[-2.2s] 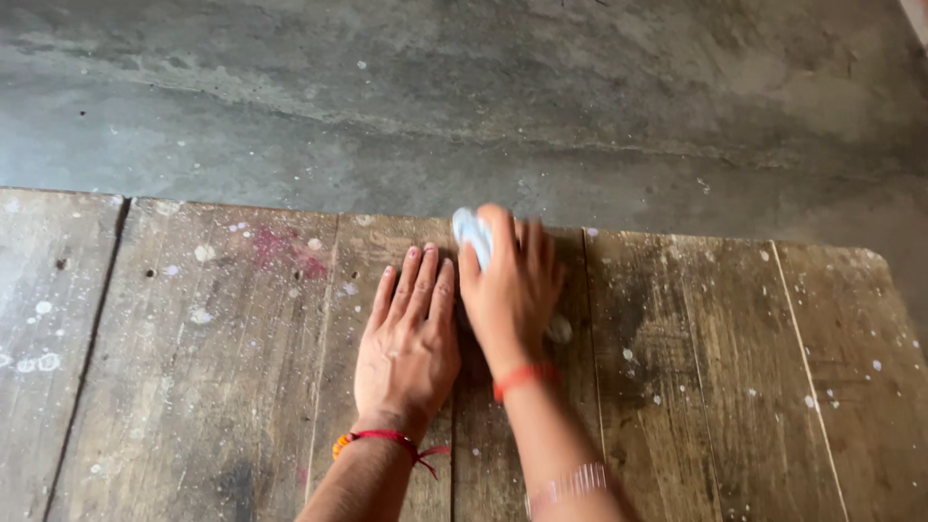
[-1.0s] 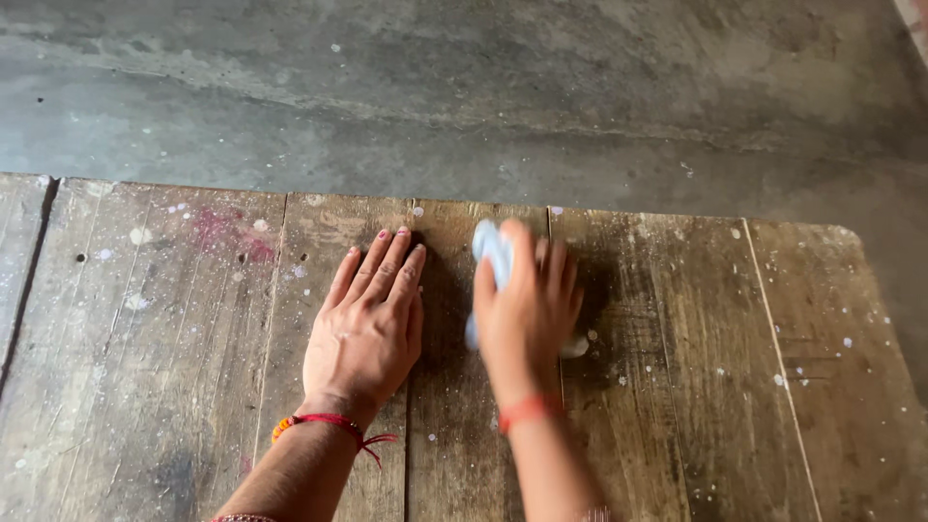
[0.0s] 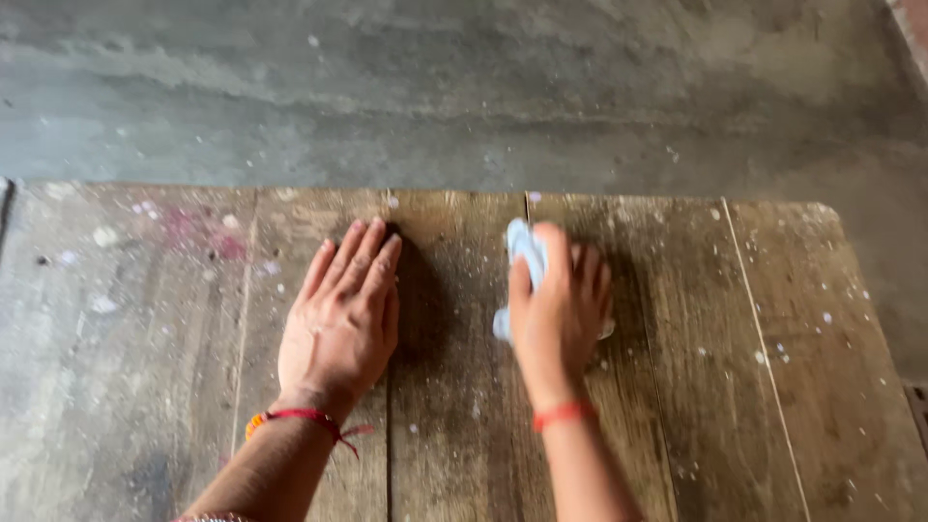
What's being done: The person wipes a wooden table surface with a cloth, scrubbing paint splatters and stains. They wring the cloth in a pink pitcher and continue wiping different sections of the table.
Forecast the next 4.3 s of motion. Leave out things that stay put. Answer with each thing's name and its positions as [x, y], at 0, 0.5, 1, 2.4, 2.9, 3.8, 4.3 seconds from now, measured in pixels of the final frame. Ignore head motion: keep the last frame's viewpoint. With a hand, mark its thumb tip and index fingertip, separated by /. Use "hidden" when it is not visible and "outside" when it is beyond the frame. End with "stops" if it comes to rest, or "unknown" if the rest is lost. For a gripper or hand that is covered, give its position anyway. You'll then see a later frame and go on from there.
light blue cloth: [531, 261] [559, 194] [603, 252] [441, 272] [417, 416] [401, 331] [409, 505]
left hand: [387, 280]/[390, 229] [386, 276]/[389, 226] [388, 277]/[390, 227] [381, 281]/[380, 236] [366, 285]/[376, 232] [346, 419]/[339, 358] [347, 420]/[335, 357]
right hand: [518, 262]/[536, 237] [551, 192]/[575, 175] [596, 255]/[626, 241] [428, 273]/[444, 246] [405, 418]/[420, 386] [390, 331]/[405, 310] [396, 501]/[414, 469]

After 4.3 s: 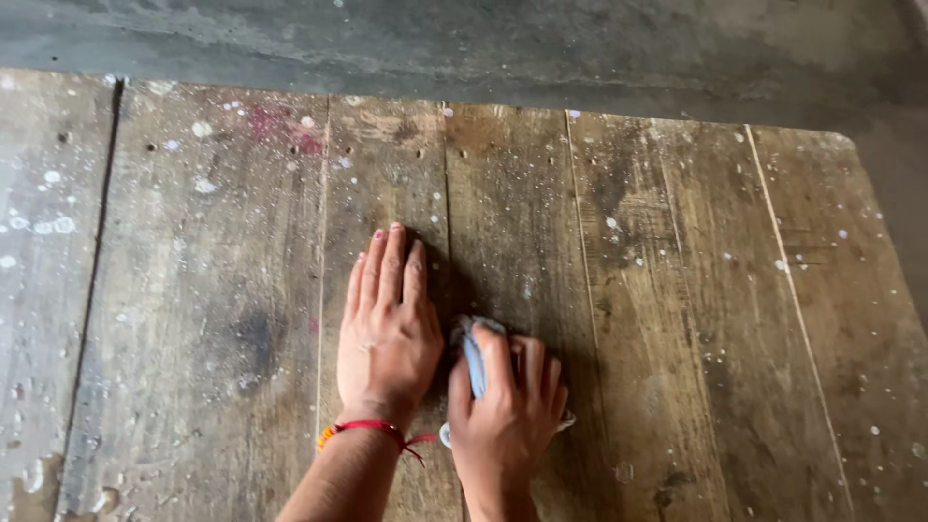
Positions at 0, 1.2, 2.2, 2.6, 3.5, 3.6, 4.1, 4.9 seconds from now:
light blue cloth: [476, 360] [500, 325] [564, 240] [586, 351] [630, 287] [635, 254] [651, 330] [639, 278]
left hand: [422, 289]/[411, 236] [432, 288]/[413, 232] [435, 275]/[420, 224] [442, 280]/[431, 231] [440, 274]/[426, 226] [441, 279]/[424, 229] [443, 277]/[430, 230] [443, 271]/[426, 225]
right hand: [464, 356]/[480, 331] [493, 330]/[511, 314] [557, 240]/[583, 222] [576, 359]/[606, 338] [618, 291]/[650, 279] [621, 261]/[653, 249] [638, 332]/[669, 323] [626, 278]/[645, 255]

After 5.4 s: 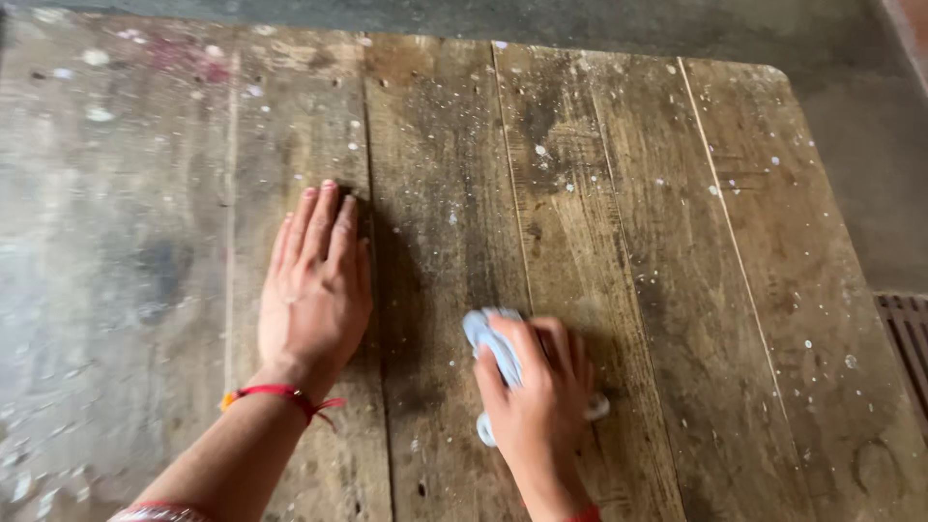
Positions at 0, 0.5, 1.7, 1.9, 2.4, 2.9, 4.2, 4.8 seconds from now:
light blue cloth: [499, 351] [449, 328] [392, 282] [414, 470] [390, 341] [440, 377] [533, 434] [563, 471]
left hand: [360, 241]/[345, 195] [349, 269]/[337, 214] [336, 306]/[338, 253] [343, 403]/[341, 341] [351, 407]/[356, 350] [377, 400]/[376, 343] [424, 410]/[415, 352] [443, 433]/[435, 369]
right hand: [482, 348]/[494, 324] [431, 333]/[439, 304] [383, 286]/[393, 257] [400, 472]/[406, 434] [387, 344]/[394, 314] [435, 382]/[454, 348] [518, 437]/[547, 411] [549, 476]/[574, 445]

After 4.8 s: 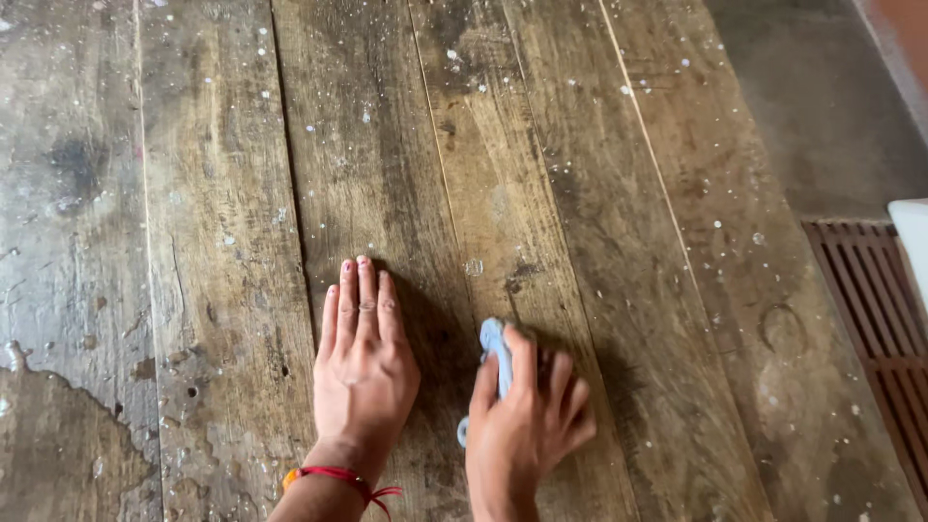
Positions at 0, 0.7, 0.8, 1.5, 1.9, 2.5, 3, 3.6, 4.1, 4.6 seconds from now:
light blue cloth: [499, 357] [533, 319] [531, 319] [528, 290] [543, 284] [470, 401] [412, 450] [365, 399] [353, 361] [362, 464]
left hand: [386, 327]/[375, 267] [389, 319]/[376, 258] [389, 319]/[376, 261] [385, 314]/[372, 257] [390, 315]/[375, 254] [367, 332]/[370, 275] [322, 366]/[308, 310] [322, 373]/[310, 316] [331, 369]/[312, 311] [317, 449]/[315, 378]
right hand: [486, 362]/[508, 333] [522, 325]/[544, 302] [520, 323]/[541, 301] [519, 295]/[546, 270] [531, 288]/[559, 258] [464, 403]/[478, 373] [400, 457]/[409, 425] [354, 409]/[352, 368] [352, 372]/[348, 335] [358, 467]/[364, 435]

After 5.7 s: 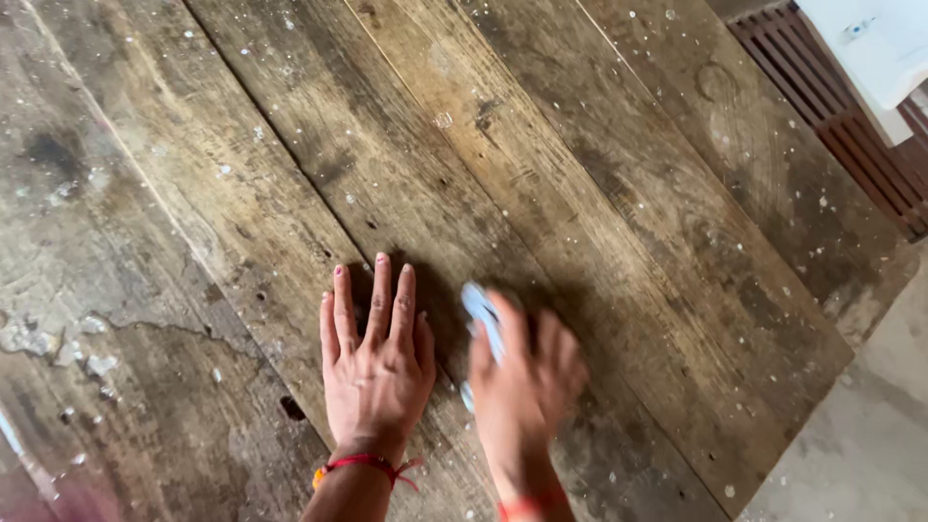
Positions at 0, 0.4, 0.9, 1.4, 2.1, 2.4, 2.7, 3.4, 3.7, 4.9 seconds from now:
light blue cloth: [487, 322] [428, 219] [534, 293] [555, 305] [618, 333] [575, 234] [618, 326] [566, 301] [668, 346] [757, 432]
left hand: [420, 318]/[403, 264] [418, 320]/[406, 269] [419, 317]/[408, 265] [417, 317]/[407, 268] [416, 318]/[407, 270] [421, 310]/[412, 263] [444, 324]/[411, 277] [471, 331]/[454, 285] [488, 337]/[488, 286] [505, 349]/[484, 295]
right hand: [478, 324]/[499, 291] [426, 230]/[443, 201] [522, 299]/[553, 277] [539, 306]/[571, 280] [606, 346]/[639, 314] [561, 246]/[595, 222] [608, 336]/[640, 304] [565, 300]/[579, 270] [651, 345]/[691, 324] [733, 430]/[775, 415]

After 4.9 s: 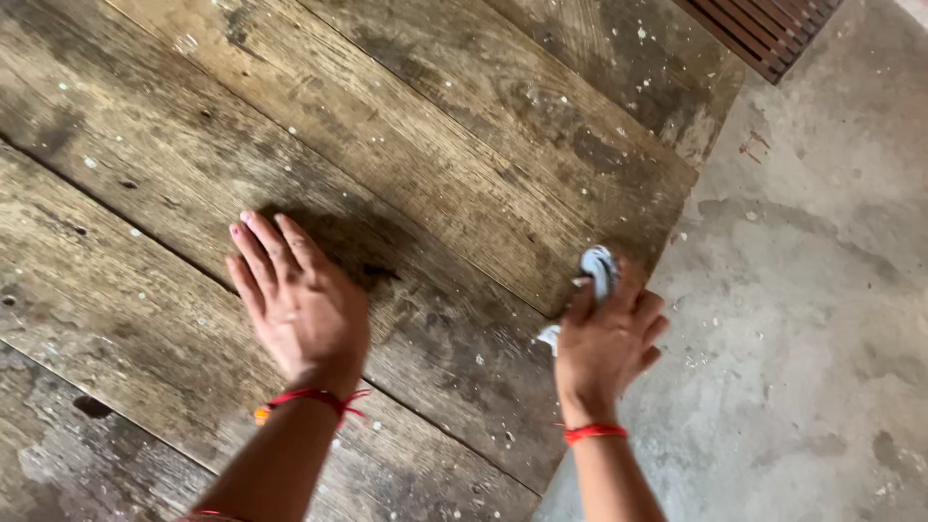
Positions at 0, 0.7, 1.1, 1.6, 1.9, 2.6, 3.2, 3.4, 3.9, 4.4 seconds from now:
light blue cloth: [599, 276] [563, 327] [600, 205] [578, 258] [581, 264] [573, 275] [544, 257] [510, 312] [487, 321] [350, 313]
left hand: [317, 261]/[276, 209] [417, 267]/[383, 219] [421, 263]/[385, 215] [423, 263]/[393, 217] [420, 266]/[390, 222] [419, 264]/[390, 220] [411, 265]/[388, 225] [409, 264]/[393, 224] [394, 278]/[387, 230] [284, 270]/[259, 229]
right hand: [578, 280]/[614, 255] [552, 338]/[589, 318] [591, 215]/[619, 193] [567, 265]/[600, 242] [569, 272]/[598, 248] [563, 282]/[591, 256] [539, 266]/[565, 238] [508, 312]/[528, 283] [486, 330]/[493, 292] [346, 325]/[339, 280]

